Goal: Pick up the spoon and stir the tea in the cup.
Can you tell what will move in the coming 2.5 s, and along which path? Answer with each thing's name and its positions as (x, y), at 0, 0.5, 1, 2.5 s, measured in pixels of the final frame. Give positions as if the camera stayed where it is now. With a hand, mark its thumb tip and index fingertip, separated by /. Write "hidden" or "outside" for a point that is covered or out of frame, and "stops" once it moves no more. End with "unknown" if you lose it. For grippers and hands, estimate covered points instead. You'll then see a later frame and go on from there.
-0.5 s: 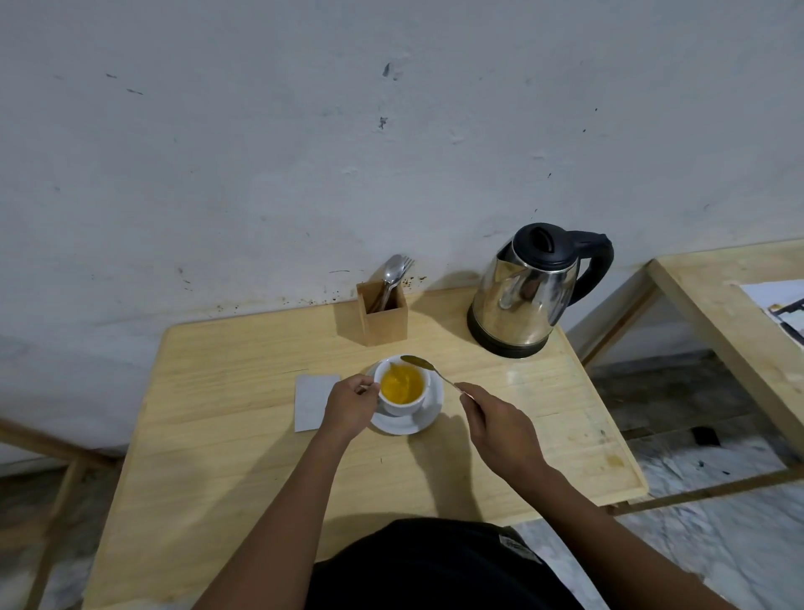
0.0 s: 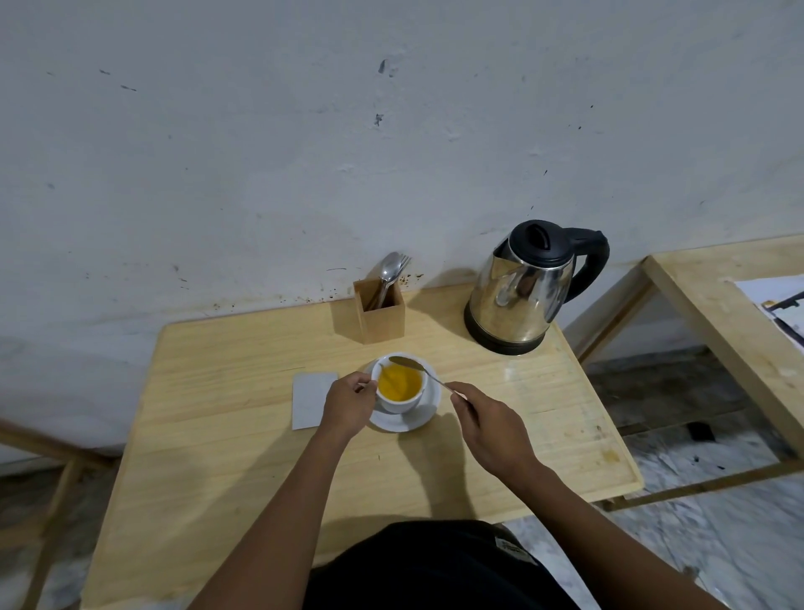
metal spoon: (435, 377) (429, 387) (465, 378) (457, 390)
right hand: (457, 397)/(447, 383) (454, 401)/(447, 402) (480, 404)/(474, 414) (454, 379)/(456, 375)

